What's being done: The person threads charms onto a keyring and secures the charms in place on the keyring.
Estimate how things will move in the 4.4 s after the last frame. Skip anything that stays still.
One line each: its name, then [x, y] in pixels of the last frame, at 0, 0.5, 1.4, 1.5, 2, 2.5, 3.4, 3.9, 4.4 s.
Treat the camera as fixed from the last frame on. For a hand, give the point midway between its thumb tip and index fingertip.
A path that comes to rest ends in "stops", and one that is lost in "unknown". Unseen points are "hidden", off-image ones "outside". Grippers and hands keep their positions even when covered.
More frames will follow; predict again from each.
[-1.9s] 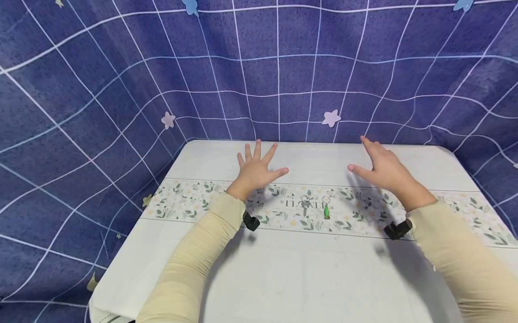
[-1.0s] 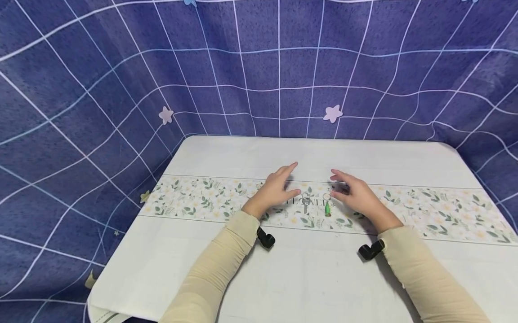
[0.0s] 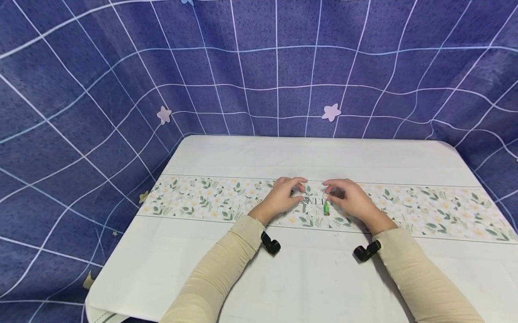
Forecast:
silver key on a ring: [304, 203] [304, 203] [304, 202] [302, 200] [300, 196] [307, 191] [308, 179] [313, 177] [314, 177]
green charm on a keyring: [326, 208] [326, 208] [326, 208] [327, 208] [328, 205] [325, 196] [318, 183] stops
left hand: [300, 189] [300, 189] [300, 188] [301, 187] [299, 183] [299, 177] [300, 165] [304, 163] [305, 162]
right hand: [320, 191] [321, 192] [322, 190] [322, 189] [323, 185] [324, 180] [320, 169] stops

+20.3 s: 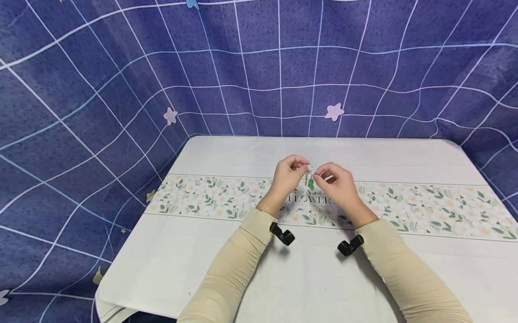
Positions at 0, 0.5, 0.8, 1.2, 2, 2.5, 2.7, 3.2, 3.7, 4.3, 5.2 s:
silver key on a ring: [307, 176] [307, 176] [306, 176] [307, 177] [306, 176] [305, 175] [302, 174] [303, 174] [305, 176] [313, 178] [322, 179]
green charm on a keyring: [311, 183] [309, 184] [309, 186] [307, 187] [306, 184] [308, 184] [314, 179] [321, 171] [325, 166] [329, 163] [329, 163]
left hand: [302, 165] [301, 164] [302, 164] [302, 164] [302, 164] [300, 163] [298, 162] [298, 163] [300, 166] [307, 168] [314, 172]
right hand: [311, 175] [305, 180] [305, 180] [307, 178] [302, 184] [303, 184] [309, 180] [317, 172] [321, 167] stops

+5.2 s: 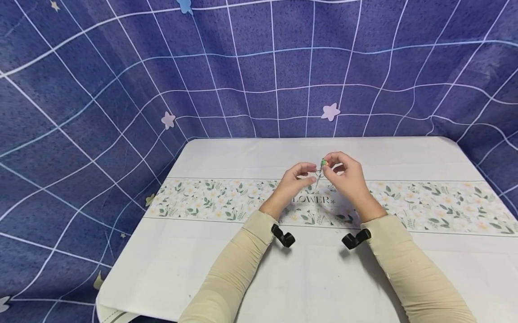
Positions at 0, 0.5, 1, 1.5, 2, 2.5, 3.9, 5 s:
silver key on a ring: [318, 179] [320, 182] [318, 180] [311, 174] [301, 174] [297, 178] [294, 191] [293, 195]
green charm on a keyring: [325, 162] [325, 162] [325, 163] [329, 162] [333, 168] [332, 176] [326, 190] [328, 195]
left hand: [311, 172] [316, 179] [315, 182] [305, 177] [294, 176] [289, 180] [286, 192] [286, 194]
right hand: [319, 164] [320, 163] [319, 163] [324, 162] [328, 168] [327, 177] [320, 191] [323, 195]

